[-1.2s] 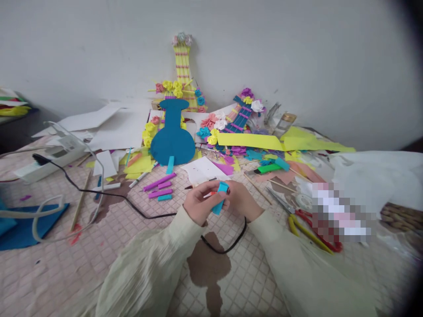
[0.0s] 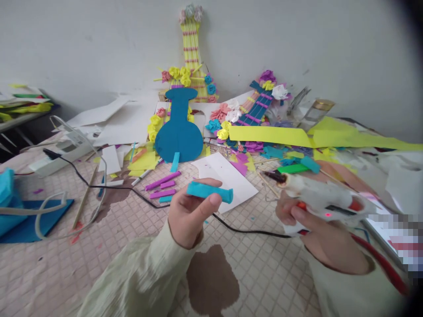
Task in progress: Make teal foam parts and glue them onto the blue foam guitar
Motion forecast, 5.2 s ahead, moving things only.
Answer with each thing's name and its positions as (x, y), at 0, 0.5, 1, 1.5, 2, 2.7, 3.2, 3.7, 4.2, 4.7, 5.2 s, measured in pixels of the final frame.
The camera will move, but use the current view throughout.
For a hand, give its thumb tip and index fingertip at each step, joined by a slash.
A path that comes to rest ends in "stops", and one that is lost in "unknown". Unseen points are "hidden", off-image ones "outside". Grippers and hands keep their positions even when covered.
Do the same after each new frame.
small teal foam strip: (210, 192) (216, 197) (219, 200) (220, 201) (220, 200) (219, 198) (218, 197) (211, 190) (200, 187) (211, 184) (219, 188)
white hot glue gun: (317, 198) (311, 225) (307, 222) (308, 220) (309, 221) (310, 221) (308, 223) (261, 199) (234, 186) (218, 185) (218, 185)
thin wooden stick: (268, 184) (268, 184) (268, 184) (268, 184) (268, 184) (268, 184) (268, 184) (268, 184) (269, 184) (269, 183) (248, 170)
left hand: (219, 195)/(217, 189) (224, 205)/(223, 191) (229, 208)/(227, 193) (230, 209)/(228, 194) (228, 208)/(226, 194) (228, 205)/(225, 192) (226, 204)/(222, 189) (220, 196)/(213, 182) (206, 192)/(198, 180) (214, 194)/(202, 175) (223, 195)/(219, 177)
right hand: (290, 210)/(291, 214) (276, 233)/(273, 230) (273, 231)/(271, 225) (274, 230)/(268, 224) (272, 230)/(267, 221) (273, 231)/(283, 239) (274, 233)/(272, 228) unknown

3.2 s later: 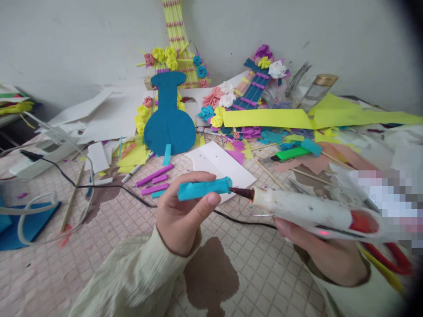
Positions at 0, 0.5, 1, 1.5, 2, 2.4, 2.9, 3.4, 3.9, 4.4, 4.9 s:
small teal foam strip: (205, 188) (197, 182) (181, 179) (196, 175) (209, 179) (227, 193) (230, 196) stops
white hot glue gun: (312, 211) (257, 188) (227, 175) (211, 175) stops
thin wooden stick: (269, 174) (269, 174) (269, 173) (269, 172) (241, 157) (237, 190) (244, 196) stops
left hand: (215, 196)/(210, 180) (207, 187)/(200, 172) (188, 185)/(179, 171) (198, 186)/(185, 164) (213, 186)/(209, 166) (231, 199)/(228, 184) (235, 204)/(230, 189) stops

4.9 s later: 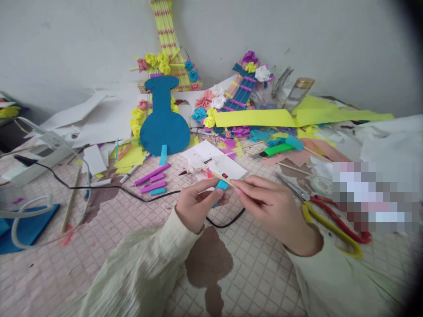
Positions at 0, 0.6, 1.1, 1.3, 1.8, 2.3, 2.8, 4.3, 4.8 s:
thin wooden stick: (229, 182) (229, 182) (230, 182) (229, 182) (229, 182) (232, 178) (227, 199) (237, 182) (238, 183)
right hand: (240, 191)/(226, 184) (239, 191)/(227, 183) (240, 192)/(227, 185) (240, 192)/(227, 184) (240, 191)/(228, 186) (243, 188)/(233, 183) (241, 205)/(227, 205) (245, 188)/(241, 186) (243, 190)/(240, 188)

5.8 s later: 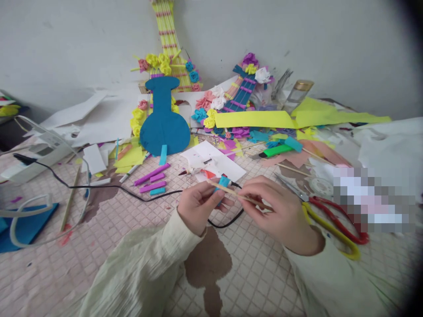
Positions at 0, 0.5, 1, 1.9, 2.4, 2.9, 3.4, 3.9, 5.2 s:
small teal foam strip: (221, 185) (218, 185) (216, 190) (212, 200) (217, 204) (214, 201) (216, 191) (216, 184) (216, 191)
thin wooden stick: (237, 195) (277, 153) (279, 186) stops
left hand: (229, 192)/(229, 186) (222, 190)/(223, 185) (219, 187)/(216, 202) (219, 199)/(217, 215) (230, 204)/(225, 218) (224, 201)/(223, 219) (225, 191)/(231, 201) (217, 184)/(228, 191) (218, 181)/(220, 182)
right hand: (246, 198)/(240, 198) (282, 163)/(275, 166) (265, 170)/(267, 156) (239, 194)/(232, 190) (238, 194)/(233, 191) (238, 195)/(232, 192) (237, 185)/(232, 183) (221, 168)/(215, 169) (226, 185)/(217, 179)

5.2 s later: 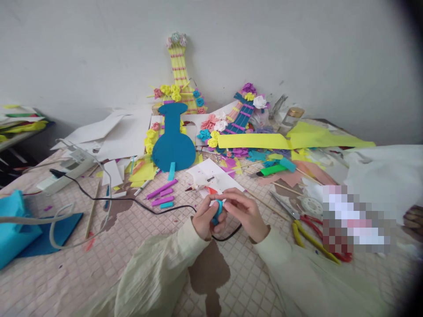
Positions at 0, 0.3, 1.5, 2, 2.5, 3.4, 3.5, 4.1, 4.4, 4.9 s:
small teal foam strip: (218, 209) (218, 209) (217, 203) (220, 208) (213, 199) (214, 204) stops
scissors with red and yellow handles: (309, 227) (309, 227) (304, 227) (291, 210) (275, 190) (243, 204) stops
left hand: (220, 201)/(221, 200) (220, 201)/(220, 200) (215, 200)/(220, 197) (222, 203)/(223, 192) (214, 196)/(217, 189) (217, 198)/(218, 200) stops
right hand: (226, 204)/(218, 199) (225, 206)/(216, 199) (305, 217)/(310, 224) unknown

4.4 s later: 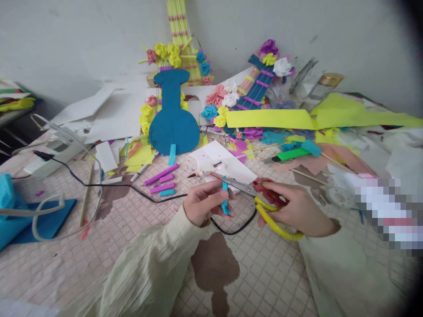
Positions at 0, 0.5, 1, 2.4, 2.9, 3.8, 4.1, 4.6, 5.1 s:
scissors with red and yellow handles: (256, 194) (258, 194) (258, 194) (259, 195) (260, 194) (273, 189) (261, 194) (258, 195) (258, 196)
left hand: (234, 194)/(233, 194) (232, 193)/(231, 191) (234, 195)/(232, 191) (235, 194)/(232, 191) (234, 195)/(233, 191) (224, 188)/(222, 176) (220, 189)/(224, 177) (226, 192)/(229, 181) (226, 193)/(229, 188)
right hand: (255, 212)/(255, 193) (259, 211)/(261, 191) (260, 209)/(263, 190) (258, 211)/(264, 188) (262, 207)/(264, 194) (260, 205)/(266, 177) (259, 208)/(265, 188) stops

